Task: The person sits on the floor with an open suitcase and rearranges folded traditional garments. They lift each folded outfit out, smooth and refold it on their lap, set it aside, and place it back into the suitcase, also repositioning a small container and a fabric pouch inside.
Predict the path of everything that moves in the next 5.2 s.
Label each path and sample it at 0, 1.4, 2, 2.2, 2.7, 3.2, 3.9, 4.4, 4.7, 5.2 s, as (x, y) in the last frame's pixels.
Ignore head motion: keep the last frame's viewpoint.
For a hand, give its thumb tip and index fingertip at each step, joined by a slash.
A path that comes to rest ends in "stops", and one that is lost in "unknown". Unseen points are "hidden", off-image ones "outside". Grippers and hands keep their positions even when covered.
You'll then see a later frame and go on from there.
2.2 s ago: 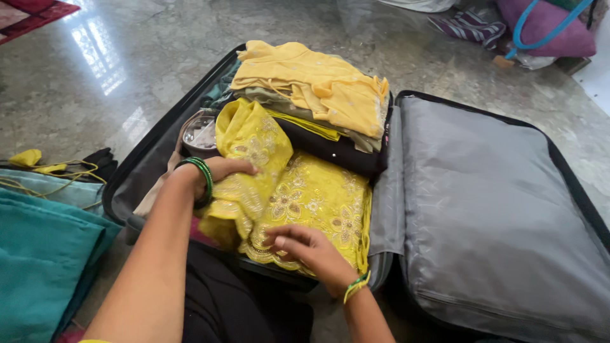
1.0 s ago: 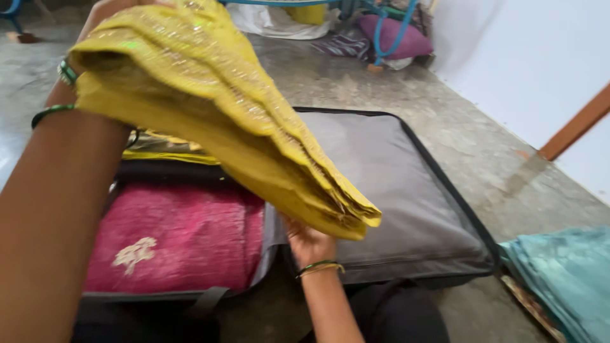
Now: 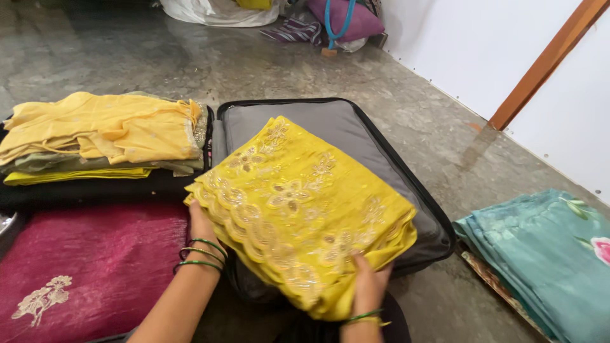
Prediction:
yellow embroidered saree: (305, 214) (281, 212) (279, 210) (279, 211) (278, 215) (328, 209) (313, 219) (302, 243) (296, 247) (308, 235)
left hand: (196, 197)/(222, 187) (222, 219)/(221, 225) (271, 163)/(261, 172) (254, 157)/(257, 166) (248, 226)/(231, 202) (252, 228)/(233, 201) (209, 222)/(191, 187) (188, 237)/(177, 219) (191, 223)/(172, 202) (316, 187)/(305, 163)
right hand: (356, 251)/(379, 238) (229, 278)/(238, 222) (245, 246)/(281, 206) (270, 220)/(277, 212) (293, 191)/(297, 184) (459, 202)/(457, 196) (437, 225)/(458, 203) (451, 244)/(484, 235) (452, 225)/(478, 213) (348, 214)/(368, 189)

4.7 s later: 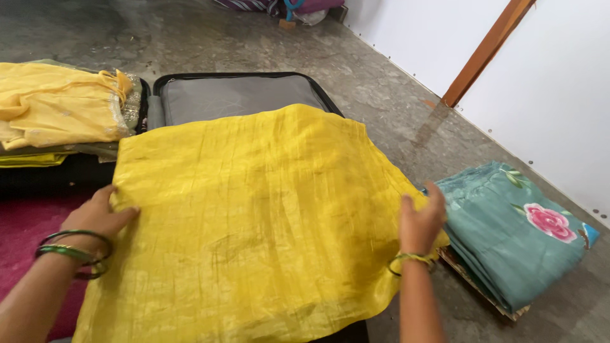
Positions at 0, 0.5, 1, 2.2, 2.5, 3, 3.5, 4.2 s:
yellow embroidered saree: (257, 229) (268, 217) (276, 203) (283, 217) (286, 213) (295, 197) (271, 213) (260, 218)
left hand: (136, 211)/(112, 189) (274, 167)/(263, 142) (308, 135)/(296, 121) (308, 119)/(283, 120) (335, 125)/(307, 122) (335, 117)/(335, 112) (283, 144)/(288, 116) (150, 179)/(141, 158)
right hand: (406, 198)/(429, 186) (307, 192)/(327, 166) (304, 198)/(325, 171) (356, 183)/(364, 178) (355, 184)/(362, 179) (368, 180)/(370, 177) (359, 175)/(358, 174) (341, 140)/(359, 126)

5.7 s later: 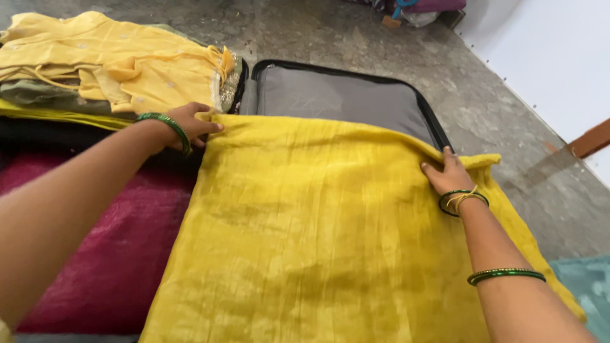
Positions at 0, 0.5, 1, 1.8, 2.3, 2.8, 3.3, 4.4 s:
yellow embroidered saree: (334, 238) (335, 246) (338, 242) (396, 243) (394, 244) (385, 248) (360, 230) (357, 235)
left hand: (228, 129)/(213, 112) (210, 221)/(208, 230) (221, 245)/(222, 236) (382, 233)/(361, 171) (379, 269)/(377, 226) (358, 222)/(356, 171) (365, 242)/(365, 189) (356, 238)/(363, 188)
right hand: (417, 159)/(446, 139) (492, 226)/(518, 231) (349, 235)/(367, 205) (423, 218)/(395, 204) (381, 225)/(395, 196) (406, 232)/(401, 202) (465, 287)/(500, 285) (498, 275)/(493, 265)

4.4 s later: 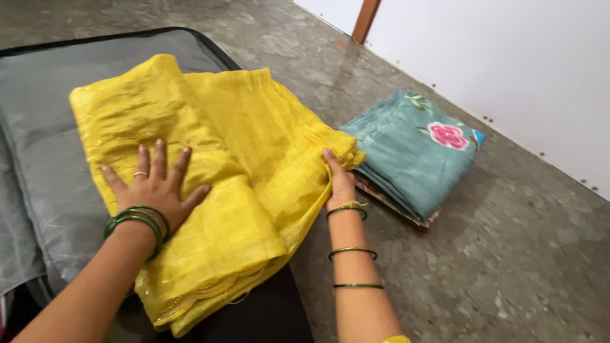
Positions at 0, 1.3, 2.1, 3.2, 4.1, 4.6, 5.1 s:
yellow embroidered saree: (210, 186) (204, 195) (201, 185) (216, 189) (213, 199) (200, 196) (199, 197)
left hand: (205, 188)/(188, 143) (175, 189)/(178, 151) (144, 163)/(121, 175) (146, 162)/(133, 179) (163, 173)/(128, 178) (160, 171)/(132, 175) (165, 185)/(106, 163)
right hand: (327, 154)/(326, 150) (238, 228)/(222, 205) outside/(144, 274) (255, 145)/(250, 152) (233, 187)/(242, 153) (245, 261)/(207, 244) (219, 245)/(215, 226)

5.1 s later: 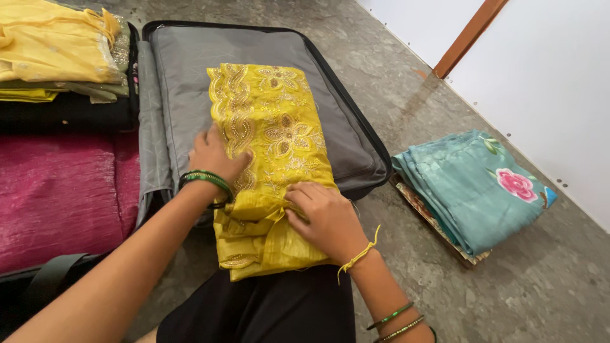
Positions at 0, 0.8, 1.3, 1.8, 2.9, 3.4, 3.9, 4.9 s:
yellow embroidered saree: (276, 171) (273, 169) (271, 170) (274, 170) (276, 170) (280, 179) (348, 202) (482, 287)
left hand: (247, 155)/(210, 124) (274, 192)/(287, 175) (275, 235)/(304, 216) (250, 243)/(245, 228) (249, 152)/(234, 150) (258, 148)/(256, 129) (323, 157)/(320, 139) (398, 237)/(420, 207)
right hand: (288, 213)/(290, 196) (291, 232)/(293, 181) (307, 205)/(307, 175) (324, 203)/(303, 176) (326, 170)/(337, 152) (317, 175)/(300, 172) (364, 210)/(363, 194) (488, 308)/(502, 310)

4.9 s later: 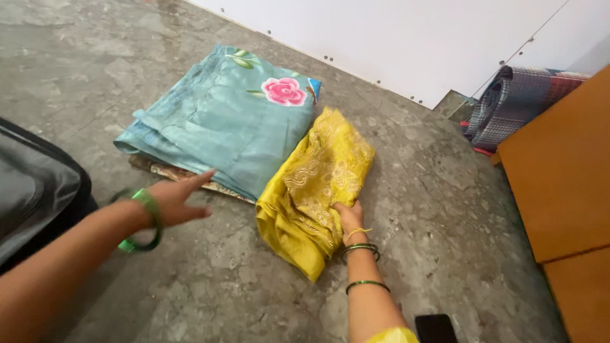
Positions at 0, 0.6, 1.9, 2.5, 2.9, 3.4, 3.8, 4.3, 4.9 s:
yellow embroidered saree: (316, 191) (328, 188) (331, 164) (331, 164) (331, 164) (331, 164) hidden hidden hidden
left hand: (211, 212)/(215, 165) (213, 228)/(221, 196) (178, 256)/(175, 234) (120, 268)/(125, 238) outside outside outside outside outside
right hand: (332, 201)/(342, 193) (287, 237)/(323, 198) (242, 195)/(249, 155) (269, 182)/(268, 155) (180, 160)/(185, 141) outside outside outside outside

